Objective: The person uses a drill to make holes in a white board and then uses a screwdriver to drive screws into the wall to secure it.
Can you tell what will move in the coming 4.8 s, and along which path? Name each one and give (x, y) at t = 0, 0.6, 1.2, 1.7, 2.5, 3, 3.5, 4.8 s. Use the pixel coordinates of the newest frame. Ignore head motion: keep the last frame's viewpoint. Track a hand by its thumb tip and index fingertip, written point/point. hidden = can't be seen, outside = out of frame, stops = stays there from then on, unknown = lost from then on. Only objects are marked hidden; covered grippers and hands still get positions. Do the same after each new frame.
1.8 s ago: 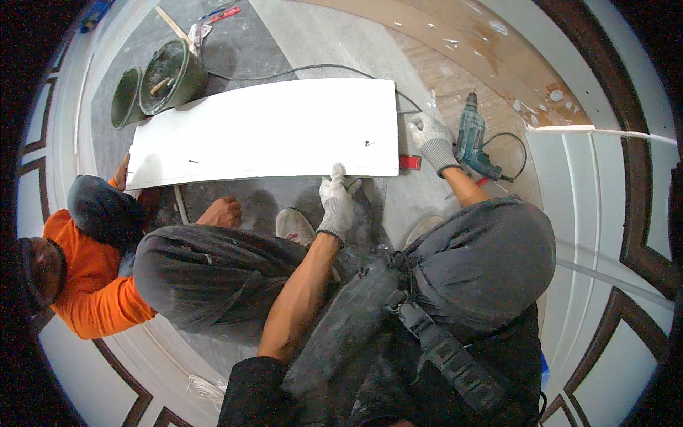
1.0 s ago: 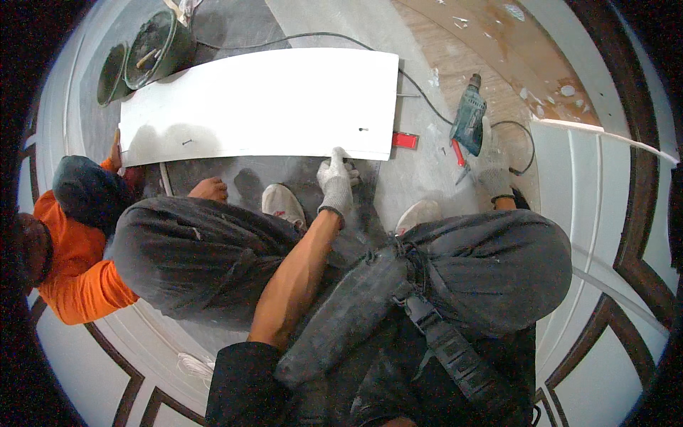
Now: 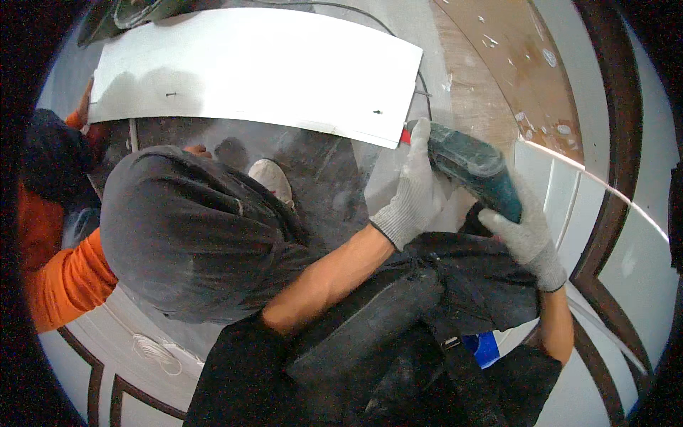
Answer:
teal corded electric drill: (472, 165) (454, 157) (448, 150) (430, 160) (416, 176) (412, 180) (413, 188) (445, 176)
left hand: (424, 123)/(451, 134) (406, 113)/(424, 125) (402, 111)/(420, 119) (399, 119)/(414, 127) (406, 128)/(411, 140) (399, 130)/(409, 142) (397, 138)/(405, 151) (408, 108)/(420, 123)
right hand: (491, 217)/(501, 167) (460, 199)/(467, 164) (458, 189)/(459, 146) (453, 179)/(450, 132) unknown

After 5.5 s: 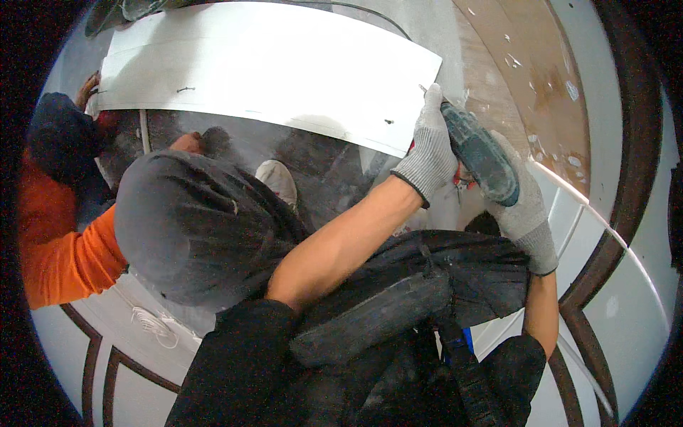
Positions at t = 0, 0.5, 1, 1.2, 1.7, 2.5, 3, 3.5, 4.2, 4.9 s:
teal corded electric drill: (478, 153) (458, 159) (463, 156) (459, 153) (462, 149) (459, 148) (455, 145) (500, 152) (473, 159) (441, 148)
long white board: (272, 62) (272, 62) (272, 62) (272, 62) (272, 62) (272, 62) (272, 62) (272, 62) (288, 61) (309, 64)
left hand: (434, 87)/(451, 103) (404, 106)/(435, 116) (407, 113)/(436, 119) (406, 115)/(439, 118) (405, 114)/(438, 117) (407, 115)/(441, 114) (401, 117)/(437, 111) (378, 122)/(394, 130) (334, 120)/(348, 119) (343, 112)/(355, 117)
right hand: (487, 190)/(497, 139) (481, 204)/(479, 146) (483, 199)/(483, 162) (479, 193)/(482, 158) (483, 191)/(487, 168) (483, 185)/(489, 169) (469, 182)/(474, 159) (518, 193)/(520, 147) (471, 179)/(481, 152) (447, 182)/(461, 154)

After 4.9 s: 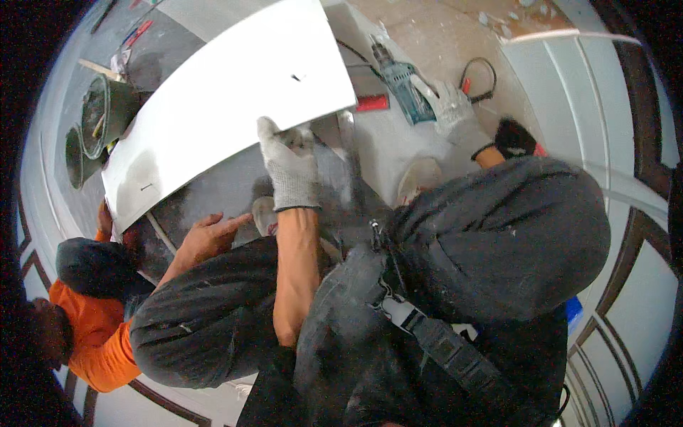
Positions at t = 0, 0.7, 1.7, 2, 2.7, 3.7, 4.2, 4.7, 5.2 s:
teal corded electric drill: (406, 88) (378, 55) stops
red and yellow screwdriver: hidden hidden (167, 177) (192, 142) (402, 93) (358, 90) (351, 93) (344, 89) (345, 92)
long white board: (226, 101) (236, 91) (179, 133) (189, 124) (207, 121) (198, 137) stops
left hand: (277, 118)/(296, 115) (263, 119)/(281, 123) (283, 120)/(303, 117) (283, 116)/(305, 112) (293, 128)/(308, 129) (338, 88)/(358, 79) (342, 93)/(355, 82) (345, 87)/(360, 81) (349, 92)/(363, 84)
right hand: (445, 119)/(431, 80) (366, 82)/(367, 80) (181, 150)/(190, 135) (210, 111)/(222, 93) (347, 74)/(351, 73) (353, 90)/(334, 80) (348, 92)/(335, 84) stops

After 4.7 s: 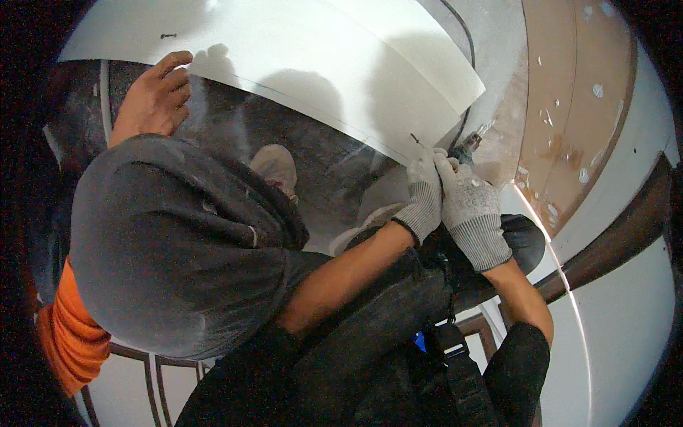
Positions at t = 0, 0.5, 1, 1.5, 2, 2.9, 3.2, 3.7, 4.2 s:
red and yellow screwdriver: (440, 160) (436, 158) (433, 157) (436, 162) (443, 166) (450, 172) (446, 168) (420, 162) hidden
left hand: (437, 150)/(446, 157) (432, 149)/(443, 154) (432, 147)/(445, 152) (430, 148)/(441, 153) (433, 148)/(444, 149) (433, 146)/(444, 150) (431, 144)/(441, 145) (428, 149)/(427, 145) (431, 147)/(430, 138)
right hand: (447, 184)/(443, 156) (447, 184)/(444, 157) (447, 183)/(444, 155) (438, 176)/(444, 161) (436, 169)/(436, 157) (441, 170)/(433, 160) (439, 171)/(435, 156) (434, 163)/(427, 166) (424, 162)/(428, 156)

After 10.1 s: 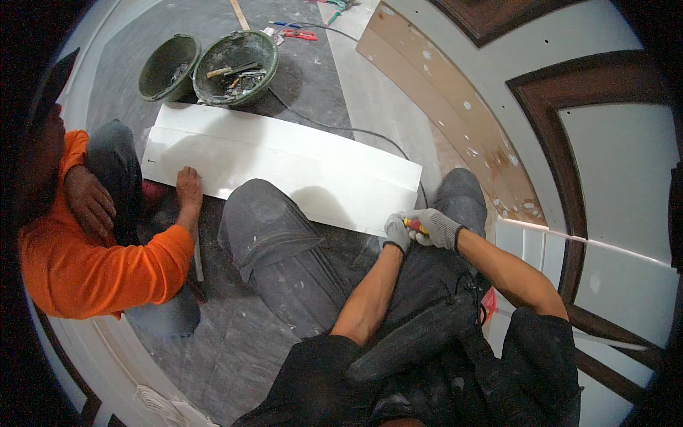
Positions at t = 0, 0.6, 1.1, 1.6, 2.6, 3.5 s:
left hand: (393, 209)/(404, 207) (397, 207)/(405, 205) (405, 209)/(418, 206) (391, 213)/(397, 211) (408, 215)/(412, 212) (414, 218)/(409, 211)
right hand: (403, 213)/(401, 224) (402, 213)/(410, 213) (414, 222)/(410, 216) (409, 219)/(408, 216) (419, 220)/(420, 218) (410, 221)/(414, 216)

